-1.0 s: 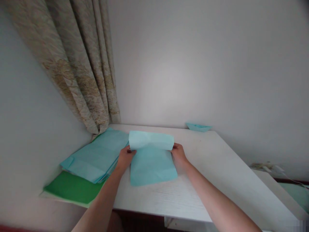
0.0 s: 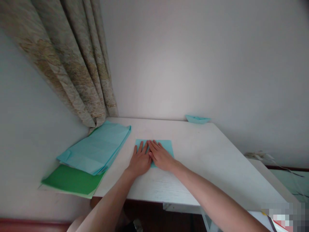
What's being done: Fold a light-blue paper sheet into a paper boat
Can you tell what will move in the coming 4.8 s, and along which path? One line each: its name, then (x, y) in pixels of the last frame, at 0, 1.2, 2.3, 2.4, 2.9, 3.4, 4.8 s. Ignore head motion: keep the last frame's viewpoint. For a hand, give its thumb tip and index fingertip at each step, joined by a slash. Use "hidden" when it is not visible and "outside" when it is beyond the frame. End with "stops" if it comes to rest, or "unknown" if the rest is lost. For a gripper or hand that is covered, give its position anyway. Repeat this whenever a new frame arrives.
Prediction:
light-blue paper sheet: (154, 153) (151, 154) (153, 154) (152, 156) (153, 161) (153, 161) (154, 148)
left hand: (151, 155)/(152, 145) (148, 151)/(146, 141) (154, 158)/(153, 147) (149, 155)/(147, 144) (149, 158)/(145, 151) (152, 176)/(156, 157) (145, 145)/(145, 144)
right hand: (150, 152)/(148, 141) (147, 155)/(148, 143) (152, 154)/(151, 143) (155, 150)/(156, 140) (156, 152)/(156, 140) (157, 148)/(160, 136) (162, 144)/(159, 142)

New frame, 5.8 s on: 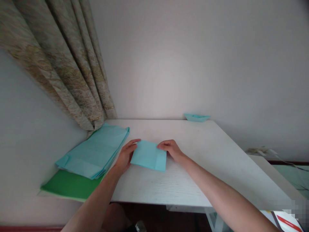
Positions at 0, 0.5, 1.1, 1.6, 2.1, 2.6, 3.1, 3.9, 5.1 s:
light-blue paper sheet: (149, 156) (150, 149) (151, 142) (145, 140) (143, 146) (150, 152) (154, 163) (155, 181) (154, 165)
left hand: (139, 147)/(140, 142) (142, 147)/(142, 146) (146, 150)/(146, 148) (137, 142)/(137, 143) (134, 143)/(134, 147) (143, 146)/(141, 149) (150, 152)/(149, 155) (153, 158)/(148, 167) (153, 158)/(152, 160)
right hand: (160, 146)/(158, 146) (158, 146)/(158, 144) (156, 150)/(156, 148) (157, 148)/(159, 150) (153, 156)/(152, 158) (154, 158)/(153, 159) (156, 150)/(159, 152) (153, 155)/(154, 158) (155, 150)/(156, 152)

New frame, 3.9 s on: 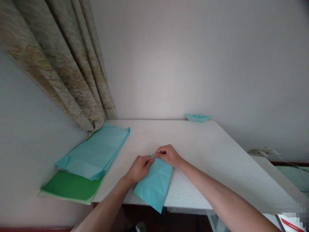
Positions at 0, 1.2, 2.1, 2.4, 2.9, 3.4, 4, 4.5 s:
light-blue paper sheet: (155, 182) (155, 166) (152, 160) (153, 149) (154, 140) (153, 140) (154, 152) (148, 146)
left hand: (154, 158)/(148, 168) (153, 159)/(153, 160) (149, 152)/(148, 157) (149, 149)/(148, 157) (152, 152)/(150, 159) (149, 151)/(148, 160) (150, 160)/(143, 171) (148, 152)/(147, 151)
right hand: (153, 156)/(155, 159) (156, 151)/(157, 153) (157, 147)/(159, 151) (157, 147)/(158, 151) (157, 149)/(156, 150) (155, 154)/(154, 153) (161, 142)/(164, 145) (160, 144)/(161, 146)

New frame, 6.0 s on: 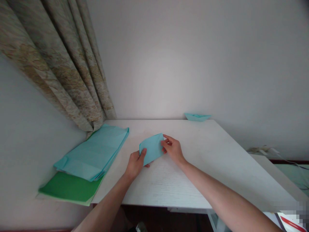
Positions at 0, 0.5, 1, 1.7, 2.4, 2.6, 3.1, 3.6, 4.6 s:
light-blue paper sheet: (152, 149) (153, 147) (155, 161) (156, 163) (153, 163) stops
left hand: (148, 148)/(148, 160) (149, 149)/(148, 159) (138, 150)/(136, 140) (159, 167)/(160, 154) (150, 156)/(151, 148) (147, 155)/(150, 148) (151, 159)/(151, 148) (152, 163)/(153, 152) (150, 162)/(154, 155)
right hand: (161, 141)/(161, 134) (170, 132)/(164, 139) (167, 146)/(162, 146) (165, 150)/(163, 138) (156, 156)/(152, 152) (154, 159)/(152, 157) (155, 160)/(151, 154) (154, 160)/(148, 149) (167, 166)/(159, 147)

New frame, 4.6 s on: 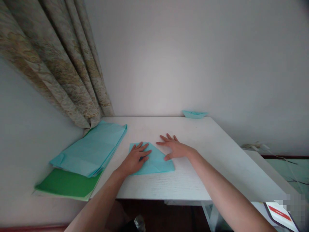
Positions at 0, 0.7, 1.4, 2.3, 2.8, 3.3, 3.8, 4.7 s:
left hand: (148, 158)/(152, 151) (149, 159)/(152, 153) (148, 156)/(152, 155) (148, 156)/(152, 154) (148, 157)/(153, 154) (150, 159)/(152, 153) (153, 160)/(154, 148) (154, 156)/(151, 144)
right hand: (165, 162)/(157, 143) (163, 161)/(155, 147) (155, 161)/(151, 145) (156, 163)/(150, 157) (156, 163)/(150, 157) (155, 153)/(151, 146) (156, 155)/(152, 143) (162, 160)/(160, 137)

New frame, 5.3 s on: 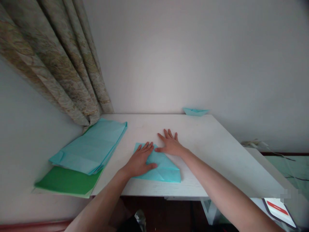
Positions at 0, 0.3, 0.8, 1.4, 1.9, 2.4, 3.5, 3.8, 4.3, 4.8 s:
right hand: (155, 151)/(159, 133) (155, 143)/(161, 131) (160, 153)/(162, 132) (174, 167)/(164, 136) (179, 172)/(165, 139) (165, 165)/(165, 135) (156, 143)/(167, 127) (158, 148)/(166, 127) (165, 158)/(165, 131) (172, 164)/(165, 134)

